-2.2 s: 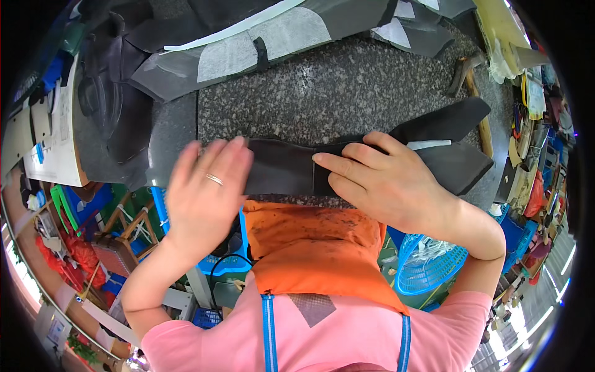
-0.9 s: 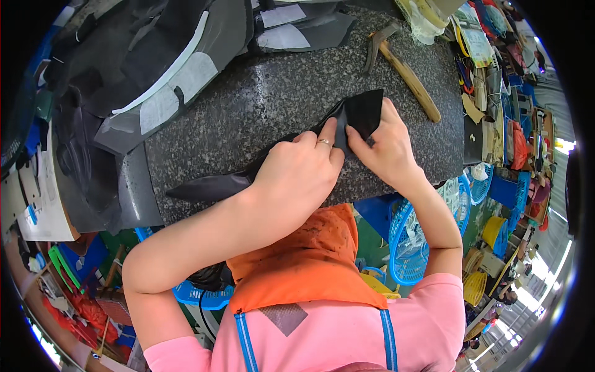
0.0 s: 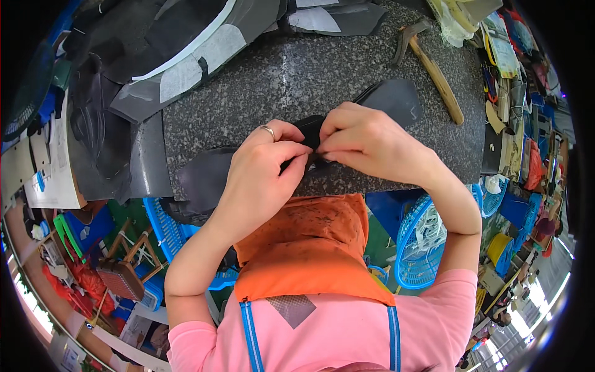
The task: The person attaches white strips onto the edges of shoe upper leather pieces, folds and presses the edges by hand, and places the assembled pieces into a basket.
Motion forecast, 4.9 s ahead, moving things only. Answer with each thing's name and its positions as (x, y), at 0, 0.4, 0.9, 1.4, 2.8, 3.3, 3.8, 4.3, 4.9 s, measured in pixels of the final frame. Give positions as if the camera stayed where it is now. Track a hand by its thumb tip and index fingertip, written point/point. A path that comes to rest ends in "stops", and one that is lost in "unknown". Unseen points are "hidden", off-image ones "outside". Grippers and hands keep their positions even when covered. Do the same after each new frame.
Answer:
black leather shoe upper: (311, 139) (316, 144) (298, 146) (110, 115) (118, 115) stops
black leather shoe upper: (191, 51) (191, 51) (191, 51) (188, 48) (264, 127) (238, 133) (242, 133) (304, 166) (301, 167)
left hand: (302, 160)/(303, 150) (310, 160)/(307, 154) (279, 179)/(285, 162) (92, 88)/(77, 75) (244, 159)/(241, 134) (204, 142)/(207, 117) (192, 171)/(175, 106) (292, 196)/(304, 167) (318, 189)/(332, 165)
right hand: (331, 158)/(328, 150) (336, 173)/(330, 160) (322, 178)/(328, 164) (227, 96)/(220, 54) (276, 157)/(256, 134) (284, 170)/(266, 154) (273, 174)/(258, 151) (350, 176)/(340, 152) (365, 178)/(365, 150)

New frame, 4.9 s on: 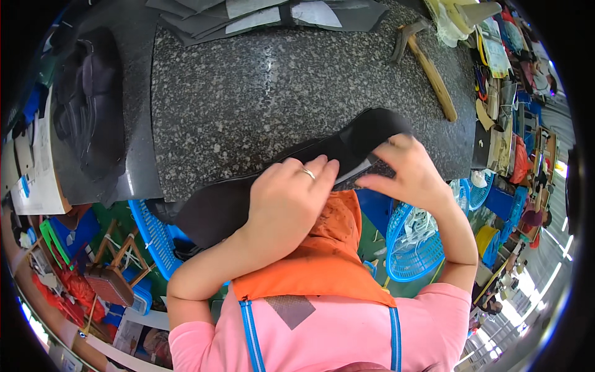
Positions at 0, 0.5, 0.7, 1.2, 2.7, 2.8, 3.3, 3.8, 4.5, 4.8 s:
black leather shoe upper: (302, 163) (307, 159) (304, 154) (313, 167) (99, 97) stops
black leather shoe upper: outside outside outside outside outside outside outside outside (324, 30) (261, 80)
bunch of white strips: hidden hidden hidden hidden hidden hidden (416, 201) (443, 243) (437, 95) (427, 99)
wooden-handled hammer: (428, 68) (428, 68) (428, 68) (428, 68) (428, 68) (428, 68) (428, 68) (428, 68) (420, 60) (424, 83)
left hand: (317, 185)/(332, 160) (332, 177)/(341, 160) (332, 172)/(342, 156) (295, 173)/(296, 165) (74, 74)/(54, 63) (132, 26)/outside outside outside (245, 70)/(286, 11) (240, 122)/(246, 79)
right hand: (363, 174)/(363, 145) (371, 143)/(375, 129) (385, 135)/(390, 106) (333, 190)/(327, 155) (460, 121)/(472, 114) (459, 182)/(468, 191) (411, 199)/(415, 198) (454, 245)/(453, 243) (441, 106)/(449, 94) (433, 116)/(440, 105)

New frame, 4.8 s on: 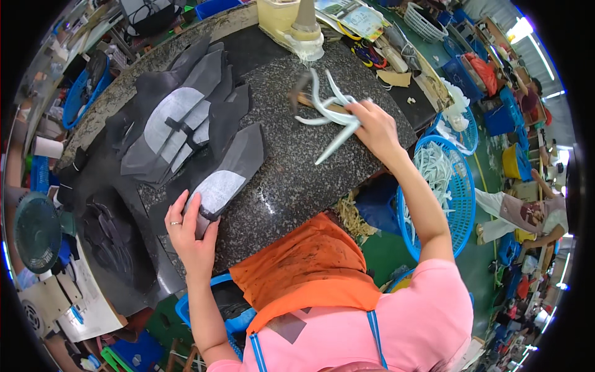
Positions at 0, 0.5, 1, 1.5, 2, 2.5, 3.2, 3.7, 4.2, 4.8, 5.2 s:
black leather shoe upper: (206, 191) (216, 192) (235, 205) (253, 215) (240, 226) (241, 230) (253, 221) (252, 223) (242, 238) (240, 255) (253, 235)
bunch of white strips: (335, 113) (404, 66) (339, 101) stops
white strip: hidden hidden hidden (311, 143) (281, 222) (250, 239) (264, 222) (257, 225) (243, 238) (291, 199) (282, 208)
wooden-handled hammer: (321, 105) (357, 81) stops
left hand: (212, 222)/(197, 195) (218, 225)/(206, 198) (238, 245)/(230, 218) (275, 252)/(266, 224) (265, 268)/(257, 263) (213, 259)/(193, 251) (281, 250)/(270, 226) (274, 253)/(266, 238) (251, 267)/(243, 256) (228, 283)/(221, 257) (260, 258)/(241, 235)
right hand: (350, 121)/(348, 108) (406, 52)/(404, 49) (357, 125)/(356, 88) (323, 146)/(302, 133) (278, 254)/(267, 248) (269, 232)/(273, 225) (299, 191)/(303, 186) (296, 175)/(302, 151) (250, 239)/(240, 225) (272, 264)/(257, 255) (285, 257)/(261, 247)

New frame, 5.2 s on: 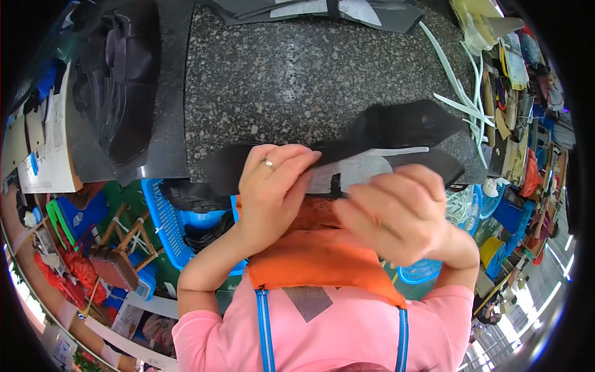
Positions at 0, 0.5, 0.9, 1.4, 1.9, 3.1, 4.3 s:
black leather shoe upper: (325, 158) (333, 161) (333, 158) (333, 156) (335, 159) (327, 153) (141, 75)
white strip: (377, 153) (379, 173) hidden hidden hidden hidden hidden
left hand: (305, 186)/(311, 149) (333, 181)/(352, 163) (337, 185)/(349, 170) (334, 187)/(348, 174) (325, 166)/(320, 161) (299, 191)/(297, 159) (321, 92)/(350, 38)
right hand: (357, 212)/(347, 188) (388, 179)/(383, 149) (393, 149)/(399, 136) (379, 179)/(390, 147) (350, 175)/(351, 159) (350, 181)/(358, 169) (482, 123)/(482, 124)

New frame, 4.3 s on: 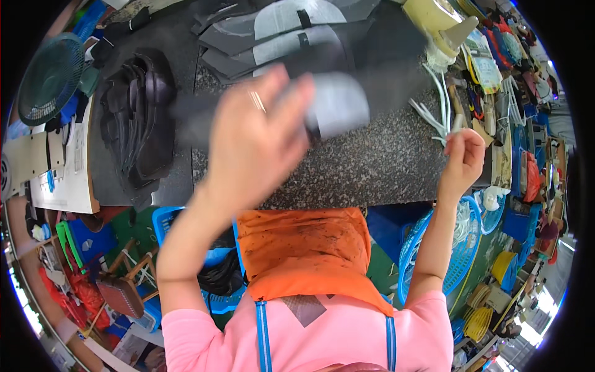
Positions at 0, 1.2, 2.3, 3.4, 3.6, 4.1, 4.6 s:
black leather shoe upper: (302, 100) (300, 168) (294, 171) (283, 191) (306, 180) (318, 175) (313, 174)
white strip: (456, 128) (304, 170) (287, 173) (365, 161) (356, 159) hidden hidden
left hand: (293, 134)/(307, 87) (284, 209)/(280, 174) (269, 202)/(272, 185) (224, 216)/(221, 168) (303, 203)/(302, 169) (323, 196)/(334, 177) (329, 198)/(335, 187)
right hand: (449, 135)/(450, 135) (331, 166)/(343, 165) (302, 160)/(301, 128) (299, 219)/(298, 207) (333, 221)/(321, 196) (365, 188)/(369, 165) (374, 161)/(376, 149)

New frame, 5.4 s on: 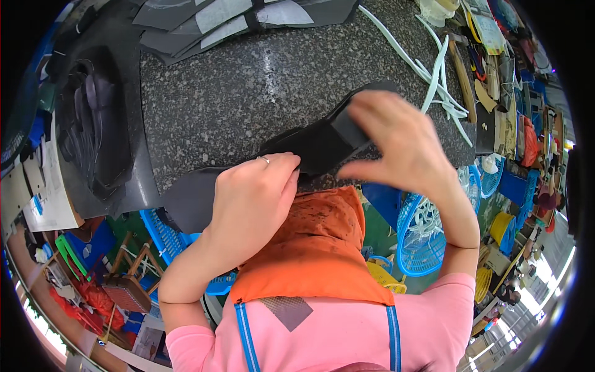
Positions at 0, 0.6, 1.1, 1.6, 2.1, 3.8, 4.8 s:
black leather shoe upper: (299, 153) (298, 156) (297, 158) (294, 152) (255, 127) (81, 140) (81, 140)
white strip: hidden hidden hidden hidden hidden (409, 101) (250, 148)
left hand: (289, 172)/(292, 160) (293, 185)/(294, 174) (292, 189)/(292, 175) (273, 202)/(250, 166) (241, 154)/(226, 108) (381, 122)/(377, 95) (201, 156)/(197, 155)
right hand: (349, 167)/(346, 117) (326, 181)/(318, 170) (325, 183)/(318, 170) (317, 175)/(315, 162) (294, 158)/(294, 155) (407, 83)/(401, 77) (279, 156)/(291, 146)

